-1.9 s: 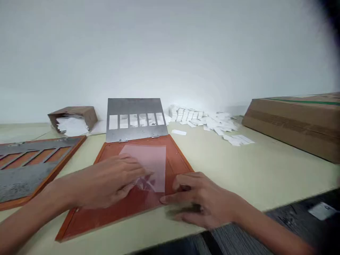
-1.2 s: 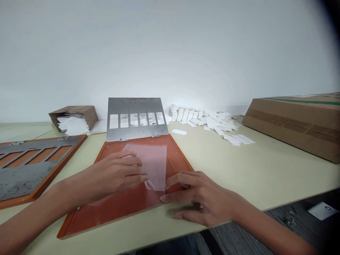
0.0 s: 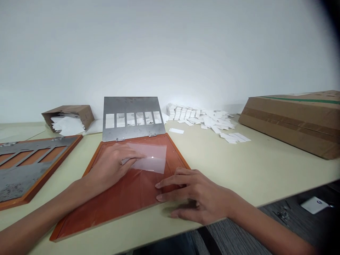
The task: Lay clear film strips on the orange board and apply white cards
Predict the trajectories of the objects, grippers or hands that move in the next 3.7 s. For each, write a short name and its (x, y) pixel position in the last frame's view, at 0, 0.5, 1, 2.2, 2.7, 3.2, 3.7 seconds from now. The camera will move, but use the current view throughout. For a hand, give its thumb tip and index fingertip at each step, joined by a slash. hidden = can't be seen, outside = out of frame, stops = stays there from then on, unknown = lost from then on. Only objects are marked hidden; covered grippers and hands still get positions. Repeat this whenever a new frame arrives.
clear film strip: hidden hidden hidden hidden (148, 164) (117, 126) (93, 155)
left hand: (137, 157)/(144, 158) (152, 175)/(156, 158) (157, 164)/(157, 171) (155, 162)/(156, 170) (156, 154)/(153, 160) (129, 99)/(124, 103) (105, 133)/(97, 143)

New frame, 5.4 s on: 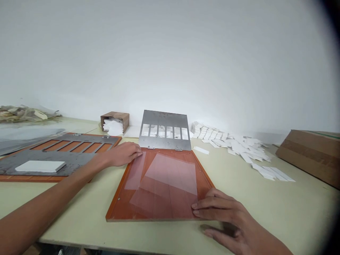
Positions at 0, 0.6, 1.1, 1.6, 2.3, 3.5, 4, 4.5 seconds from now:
large clear film sheet: (166, 188) (166, 188) (166, 188) (166, 188) (166, 188) (165, 180) (162, 166) (164, 180)
left hand: (143, 154)/(142, 158) (142, 160)/(147, 154) (138, 170)/(149, 153) (141, 156)/(147, 153) (146, 145)/(147, 147) (162, 166)/(159, 166) (163, 151)/(161, 158) (168, 166)/(173, 173)
right hand: (207, 232)/(194, 218) (207, 231)/(193, 218) (210, 227)/(196, 217) (209, 226)/(197, 216) (202, 204)/(192, 187) (192, 153)/(191, 154) (180, 162)/(175, 151) (180, 169)/(168, 161)

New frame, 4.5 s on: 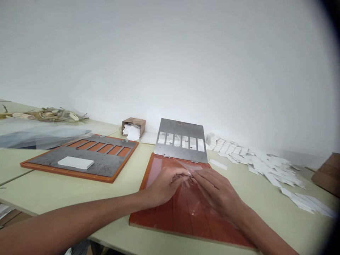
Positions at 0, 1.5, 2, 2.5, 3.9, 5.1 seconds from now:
large clear film sheet: (186, 191) (190, 197) (192, 198) (191, 199) (198, 195) (205, 199)
left hand: (190, 177)/(194, 185) (190, 178)/(194, 184) (190, 184)/(196, 189) (191, 181)/(194, 189) (196, 181)/(196, 188) (192, 178)/(191, 181)
right hand: (201, 182)/(190, 172) (201, 184)/(194, 176) (204, 189)/(195, 180) (202, 186)/(195, 187) (209, 165)/(208, 170) (248, 154)/(247, 159)

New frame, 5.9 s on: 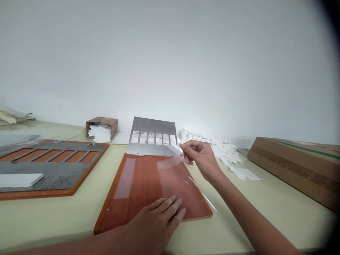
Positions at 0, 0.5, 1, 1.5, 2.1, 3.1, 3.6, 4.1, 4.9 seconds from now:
large clear film sheet: (178, 191) (166, 196) (167, 195) (164, 198) (163, 198) (159, 200) (97, 176) (65, 164) hidden
clear film strip: hidden hidden hidden hidden hidden (172, 142) (208, 158) (178, 165) (150, 204)
clear film strip: hidden hidden hidden hidden hidden (176, 140) (211, 162) (182, 167) (167, 198)
left hand: outside/(187, 212) (178, 253)/(189, 237) outside/(201, 237) outside/(198, 240) outside/(197, 244) outside (59, 155)/(67, 157) (85, 159)/(102, 139) (138, 175)/(148, 192)
right hand: (180, 145)/(183, 153) (176, 142)/(181, 153) (183, 148)/(189, 156) (186, 144)/(190, 150) (180, 143)/(184, 147) (187, 115)/(186, 123) (204, 143)/(204, 148) (182, 157)/(185, 164) (189, 174)/(192, 186)

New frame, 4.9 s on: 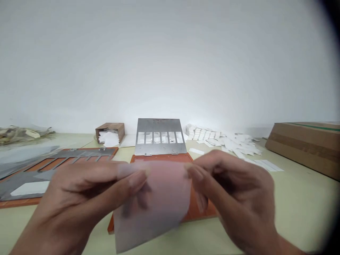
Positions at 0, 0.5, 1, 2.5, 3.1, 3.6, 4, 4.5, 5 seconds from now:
clear film strip: (146, 205) hidden hidden (152, 191) (148, 185) (151, 180) (148, 182) (148, 177) (144, 182)
clear film strip: (165, 198) hidden hidden (189, 175) (189, 174) (189, 175) (189, 175) (189, 175) (184, 170)

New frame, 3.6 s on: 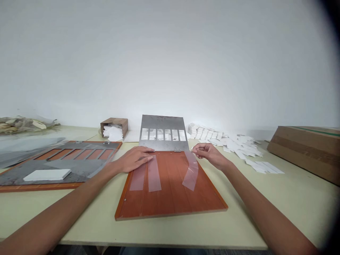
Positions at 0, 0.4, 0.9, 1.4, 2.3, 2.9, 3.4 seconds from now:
clear film strip: (191, 171) (191, 172) (191, 171) (190, 165) (169, 182) (163, 176) (162, 173)
left hand: (151, 158)/(156, 158) (150, 158)/(155, 159) (150, 158)/(155, 155) (159, 159)/(166, 147) (164, 171)/(162, 181) (158, 166)/(163, 169) (158, 167)/(163, 165)
right hand: (193, 151)/(193, 154) (193, 151)/(193, 154) (194, 151)/(193, 154) (193, 151)/(196, 154) (169, 152)/(168, 152) (167, 168)/(161, 170) (167, 165)/(163, 166)

